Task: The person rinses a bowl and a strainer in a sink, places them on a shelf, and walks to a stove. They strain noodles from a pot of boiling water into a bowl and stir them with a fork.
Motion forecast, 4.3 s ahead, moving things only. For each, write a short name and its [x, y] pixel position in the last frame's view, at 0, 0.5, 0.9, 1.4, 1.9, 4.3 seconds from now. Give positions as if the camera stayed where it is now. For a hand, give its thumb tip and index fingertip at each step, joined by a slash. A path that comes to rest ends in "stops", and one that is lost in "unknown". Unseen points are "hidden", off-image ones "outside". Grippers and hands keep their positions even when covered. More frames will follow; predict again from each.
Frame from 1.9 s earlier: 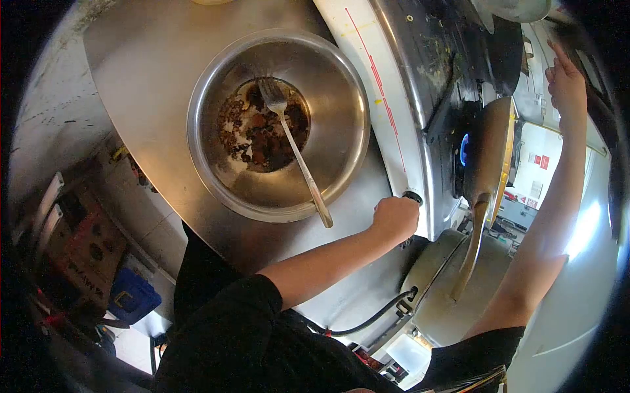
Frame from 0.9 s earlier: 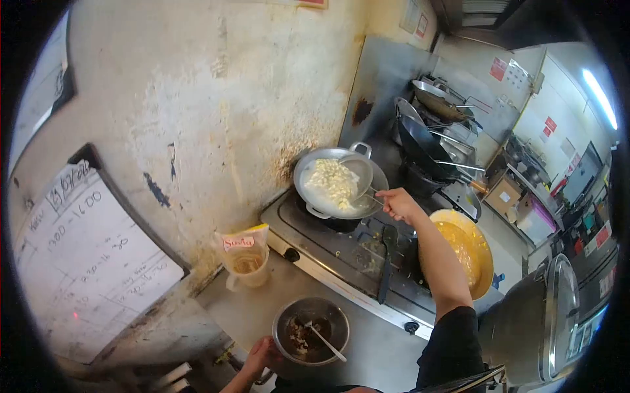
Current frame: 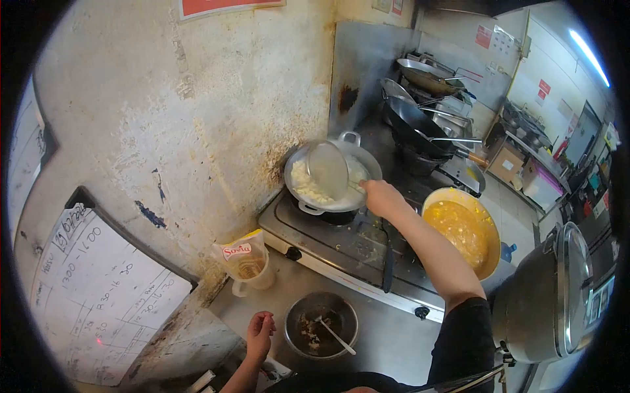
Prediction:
wire mesh strainer: [328, 171] [329, 168] [366, 158] [342, 161] [342, 144] [351, 152]
yellow noodles: [309, 185] [321, 188] [330, 187] [325, 174] [327, 172] [329, 186]
left hand: [268, 318]/[271, 316] [269, 314]/[273, 314] [261, 318]/[263, 318] [259, 319]/[261, 319] [259, 319]/[262, 319] [260, 306]/[262, 306]
right hand: [375, 194]/[363, 182] [374, 191]/[364, 180] [399, 179]/[393, 172] [379, 187]/[369, 180] [384, 166]/[374, 155] [369, 183]/[367, 183]

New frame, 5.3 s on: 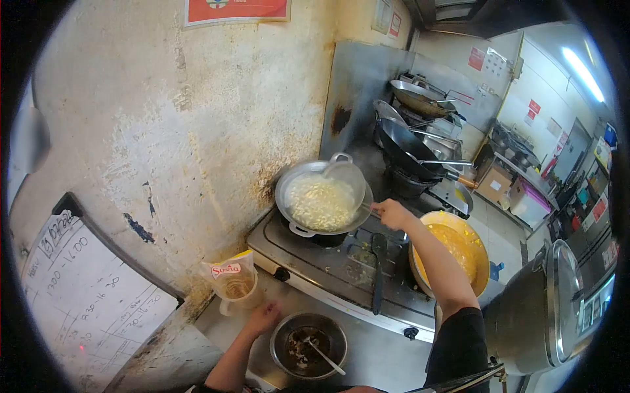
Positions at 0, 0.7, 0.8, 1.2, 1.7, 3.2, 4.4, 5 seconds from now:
stainless steel bowl: [309, 346] [309, 346] [309, 346] [309, 346] [311, 346] [234, 326] [241, 227] [245, 230]
wire mesh strainer: [344, 185] [326, 201] [326, 198] [321, 193] [331, 174] [369, 76] [382, 76] [375, 92]
yellow noodles: [321, 203] [312, 202] [311, 200] [306, 194] [316, 172] [341, 79] [347, 76] [345, 90]
left hand: [279, 306]/[278, 307] [282, 277]/[274, 276] [283, 277]/[272, 272] [273, 311]/[268, 309] [275, 358]/[281, 361] [179, 345]/[180, 345] [184, 239]/[184, 250] [187, 242]/[186, 252]
right hand: [382, 215]/[370, 204] [359, 223]/[349, 218] [357, 223]/[348, 218] [354, 216]/[346, 212] [373, 202]/[364, 194] [429, 110]/[416, 104] [431, 107]/[420, 102] [423, 125]/[411, 120]

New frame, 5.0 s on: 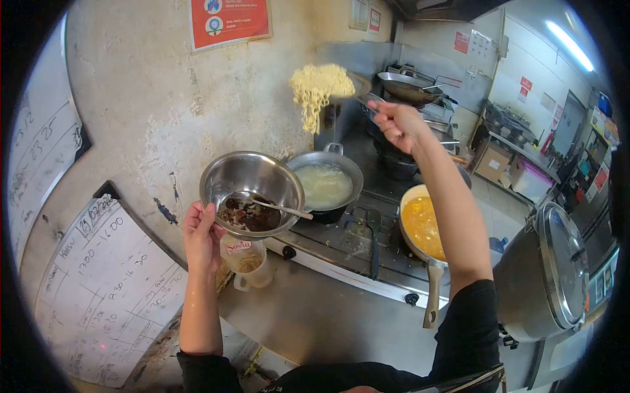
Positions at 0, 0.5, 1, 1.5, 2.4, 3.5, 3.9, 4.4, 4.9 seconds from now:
stainless steel bowl: [252, 195] [263, 188] [292, 160] [303, 158] [253, 173] [240, 192] [236, 198] [239, 193] [250, 183]
wire mesh strainer: [341, 85] [339, 90] [334, 104] [303, 129] [339, 165] [336, 155] [330, 173] [319, 166] [331, 158]
yellow noodles: [319, 87] [317, 93] [309, 112] [302, 154] [255, 185] [240, 206] [237, 210] [238, 204] [249, 194]
left hand: [210, 205]/[209, 212] [226, 190]/[225, 196] [267, 144]/[267, 150] [273, 149]/[269, 152] [210, 185]/[205, 186] [194, 203]/[189, 201] [191, 208]/[187, 207] [194, 200]/[190, 201] [211, 186]/[207, 190]
right hand: [381, 105]/[372, 103] [381, 108]/[371, 106] [385, 119]/[373, 117] [379, 159]/[362, 141] [370, 186]/[363, 179] [367, 180]/[361, 174] [357, 196]/[351, 195] [353, 190]/[344, 185] [358, 188]/[350, 183]

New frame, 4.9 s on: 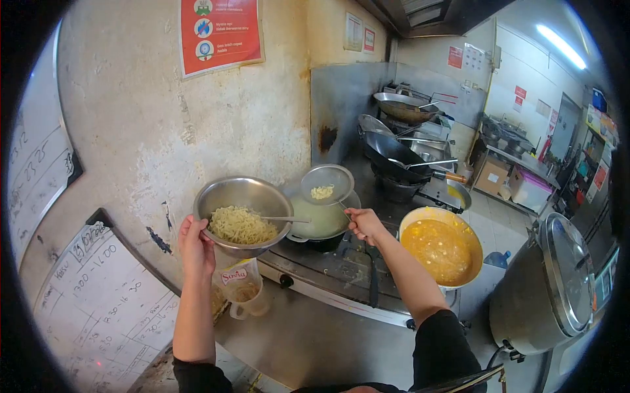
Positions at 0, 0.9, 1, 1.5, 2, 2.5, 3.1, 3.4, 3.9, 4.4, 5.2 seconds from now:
stainless steel bowl: [242, 215] [284, 208] [284, 209] [296, 269] [366, 371] outside outside outside outside outside outside
metal fork: [282, 218] [282, 218] [282, 218] [282, 218] [384, 378] outside outside outside outside outside outside
wire mesh strainer: [327, 185] [285, 171] [286, 173] [326, 206] [335, 218] stops
yellow noodles: [241, 226] [279, 211] [280, 212] [294, 278] [361, 371] outside outside outside outside outside outside
left hand: [202, 218]/[198, 221] [252, 204]/[245, 208] [252, 204]/[245, 208] [252, 276]/[243, 276] [336, 376]/[329, 372] outside outside outside stops
right hand: [355, 216]/[347, 211] [369, 213]/[348, 193] [369, 213]/[347, 193] [356, 218]/[353, 210] outside/[399, 382] outside outside outside outside outside outside

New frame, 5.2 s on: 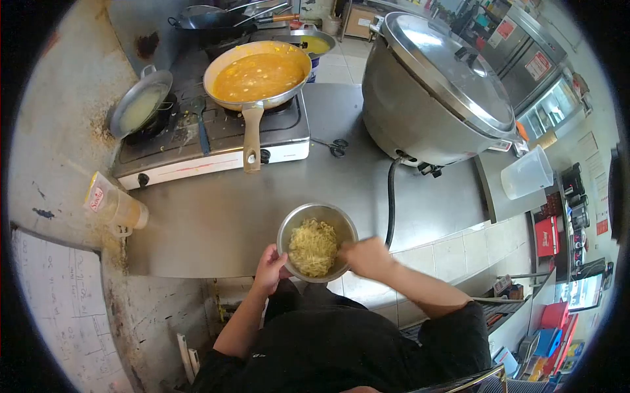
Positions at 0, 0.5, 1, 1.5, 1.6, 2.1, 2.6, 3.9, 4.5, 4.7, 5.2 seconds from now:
stainless steel bowl: [317, 243] [319, 246] [321, 249] [320, 244] [319, 244] [320, 248] [325, 243] [322, 240] [330, 232] [328, 235] [333, 237]
metal fork: [337, 253] [344, 250] [332, 217] [338, 242] [343, 253] [334, 236] [333, 242] [334, 225] [339, 244] [355, 233] [342, 249]
yellow noodles: [313, 248] [320, 251] [317, 251] [313, 243] [315, 246] [322, 247] [316, 250] [326, 243] [320, 227] [326, 231] [320, 242]
left hand: [286, 254]/[287, 250] [286, 253]/[286, 250] [287, 250]/[288, 249] [285, 245]/[287, 244] [285, 245]/[287, 243] [285, 244]/[287, 243] [288, 245]/[291, 244] [289, 245]/[291, 242] [301, 250]/[300, 245] [300, 251]/[299, 246] [306, 252]/[306, 246]
right hand: [352, 254]/[352, 253] [360, 251]/[361, 251] [348, 224]/[344, 223] [354, 251]/[349, 248] [360, 252]/[358, 249] [348, 233]/[349, 233] [351, 239]/[342, 238] [349, 231]/[351, 232] [352, 249]/[343, 246] [364, 243]/[362, 244] [353, 255]/[342, 251]

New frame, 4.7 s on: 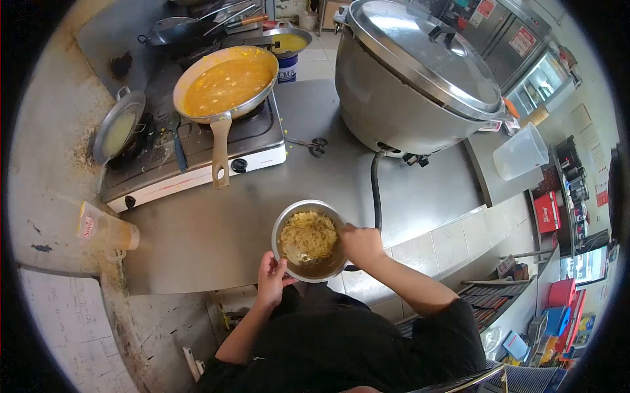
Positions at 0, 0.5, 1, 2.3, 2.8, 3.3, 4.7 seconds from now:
metal fork: [336, 237] [325, 254] [330, 239] [322, 230] [314, 212] [323, 242] [330, 226]
yellow noodles: [307, 237] [303, 248] [298, 253] [296, 248] stops
left hand: [283, 260]/[282, 254] [287, 261]/[287, 255] [265, 255]/[269, 253] [263, 248]/[265, 248] [267, 248]/[268, 246] stops
right hand: [348, 246]/[346, 246] [338, 259]/[327, 255] [352, 236]/[351, 236] [337, 233]/[336, 232] [331, 215]/[334, 215] [339, 249]/[331, 247] [348, 232]/[342, 230]

